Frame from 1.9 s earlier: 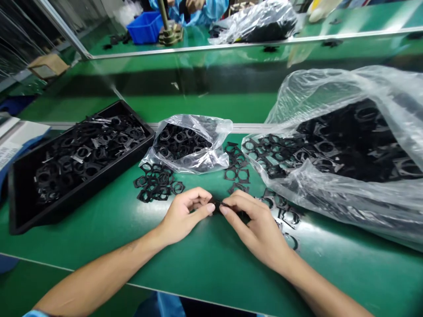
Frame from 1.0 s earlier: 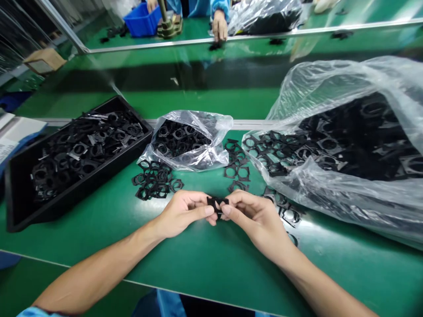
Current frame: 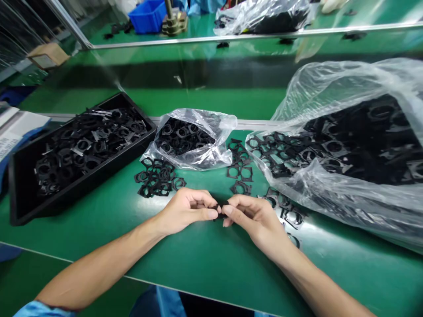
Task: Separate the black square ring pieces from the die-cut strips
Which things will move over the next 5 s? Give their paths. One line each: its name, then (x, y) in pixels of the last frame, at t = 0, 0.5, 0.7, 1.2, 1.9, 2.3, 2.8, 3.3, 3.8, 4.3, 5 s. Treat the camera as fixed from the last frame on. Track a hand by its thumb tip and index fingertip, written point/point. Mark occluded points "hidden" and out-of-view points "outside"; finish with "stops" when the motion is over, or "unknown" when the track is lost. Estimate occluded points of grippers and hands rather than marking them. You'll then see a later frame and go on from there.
black square ring piece: hidden hidden hidden hidden hidden hidden hidden hidden hidden (203, 186) (217, 202)
thin black die-cut frame: hidden hidden hidden hidden hidden hidden hidden (243, 193) (243, 193) (240, 243) (240, 243)
left hand: (223, 213)/(218, 211) (221, 208)/(213, 209) (221, 214)/(216, 210) (218, 208)/(217, 204) (215, 200)/(214, 201) (217, 200)/(213, 198) (217, 194)/(215, 193) (82, 109)/(79, 101) (180, 185)/(186, 182) (203, 184)/(208, 189) (221, 196)/(220, 200)
right hand: (220, 204)/(227, 222) (220, 202)/(224, 218) (221, 204)/(225, 217) (224, 206)/(223, 209) (228, 202)/(221, 202) (225, 201)/(222, 201) (227, 201)/(222, 199) (243, 189)/(238, 185) (241, 191)/(234, 181) (247, 189)/(244, 190) (226, 216)/(219, 225)

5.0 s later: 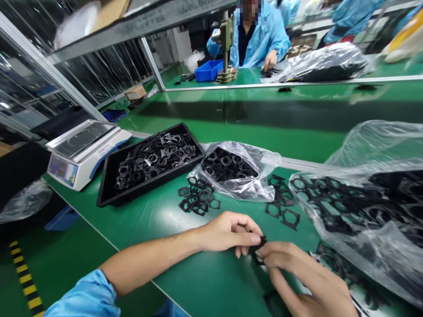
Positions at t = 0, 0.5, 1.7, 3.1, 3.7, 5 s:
black square ring piece: (258, 243) (250, 218) (254, 229) (266, 260) (266, 249) (264, 247)
thin black die-cut frame: (276, 304) (267, 260) (266, 237) (262, 257) (263, 249) (264, 247)
left hand: (267, 238)/(259, 241) (249, 205)/(242, 213) (252, 235)/(253, 237) (258, 266)/(267, 252) (267, 253)/(258, 245) (259, 243)/(255, 240)
right hand: (269, 261)/(262, 270) (278, 270)/(274, 282) (275, 234)/(275, 246) (271, 265)/(279, 273) (266, 251)/(272, 263) (270, 249)/(273, 258)

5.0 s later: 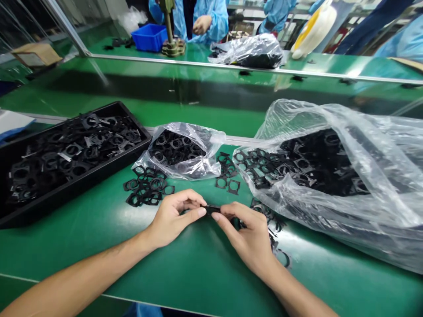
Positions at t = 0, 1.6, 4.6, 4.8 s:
black square ring piece: (211, 210) (211, 212) (216, 221) (209, 219)
thin black die-cut frame: (213, 210) (212, 212) (217, 221) (210, 219)
right hand: (215, 211)/(217, 217) (217, 217)/(217, 213) (215, 228)/(213, 223) (216, 222)/(215, 223)

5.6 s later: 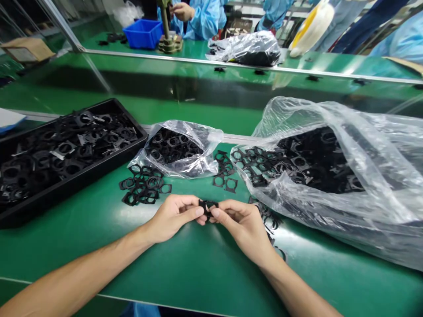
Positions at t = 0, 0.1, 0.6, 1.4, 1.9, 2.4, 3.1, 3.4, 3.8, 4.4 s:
black square ring piece: (208, 209) (208, 210) (208, 210) (207, 212) (208, 214) (212, 219) (208, 219) (205, 218) (208, 206) (208, 207)
thin black die-cut frame: (208, 209) (209, 210) (208, 210) (208, 212) (209, 214) (213, 220) (208, 219) (206, 218) (209, 206) (209, 207)
right hand: (210, 210)/(211, 218) (211, 210)/(212, 217) (211, 206)/(211, 220) (209, 205)/(207, 217) (212, 213)/(213, 225) (213, 227)/(214, 228) (209, 233)/(211, 226) (205, 228)/(210, 225) (214, 207)/(213, 213) (212, 205)/(210, 220)

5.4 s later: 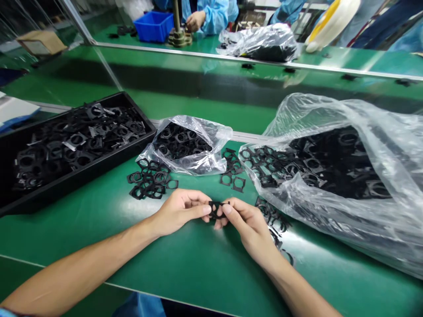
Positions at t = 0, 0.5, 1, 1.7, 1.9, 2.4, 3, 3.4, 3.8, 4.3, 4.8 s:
left hand: (216, 207)/(213, 210) (215, 207)/(212, 213) (214, 207)/(213, 210) (214, 214)/(210, 215) (215, 208)/(213, 205) (214, 201)/(212, 207) (214, 206)/(210, 202) (213, 209)/(210, 205) (215, 214)/(212, 211) (214, 213)/(212, 209) (213, 207)/(211, 201)
right hand: (222, 200)/(218, 217) (222, 201)/(218, 217) (220, 203)/(218, 220) (219, 208)/(216, 212) (219, 205)/(219, 209) (219, 205)/(220, 210) (219, 204)/(222, 211) (225, 214)/(221, 213) (225, 218)/(222, 217) (223, 218)/(222, 215) (221, 206)/(223, 203)

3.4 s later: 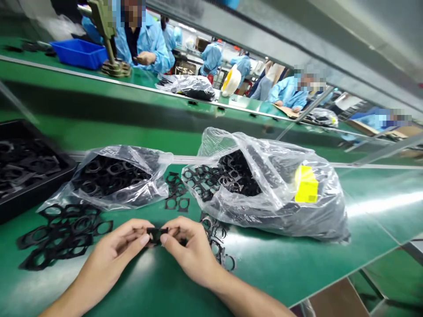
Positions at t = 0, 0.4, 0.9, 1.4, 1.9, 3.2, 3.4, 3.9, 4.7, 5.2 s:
black square ring piece: (155, 236) (156, 240) (156, 241) (152, 229) (89, 188) hidden hidden hidden hidden hidden
thin black die-cut frame: (155, 236) (156, 240) (156, 241) (152, 229) (89, 188) hidden hidden hidden hidden hidden
thin black die-cut frame: hidden hidden hidden hidden (175, 229) (160, 240) (163, 236) (165, 238) (158, 220) (150, 234)
black square ring piece: hidden hidden hidden hidden hidden hidden (132, 222) (151, 249) (137, 232) (145, 235)
left hand: (149, 234)/(149, 231) (151, 239)/(151, 236) (150, 238)/(152, 234) (148, 233)/(146, 227) (70, 193)/(71, 188) (107, 217)/(114, 225) (127, 221)/(139, 222) (157, 239)/(152, 249) (137, 223)/(145, 221) (139, 231)/(146, 230)
right hand: (159, 236)/(157, 236) (159, 239)/(157, 239) (154, 240)/(157, 238) (155, 228)/(157, 225) (175, 219)/(169, 214) (173, 245)/(145, 232) (172, 236)/(148, 225) (165, 240)/(152, 237) (161, 217)/(164, 220) (147, 237)/(155, 234)

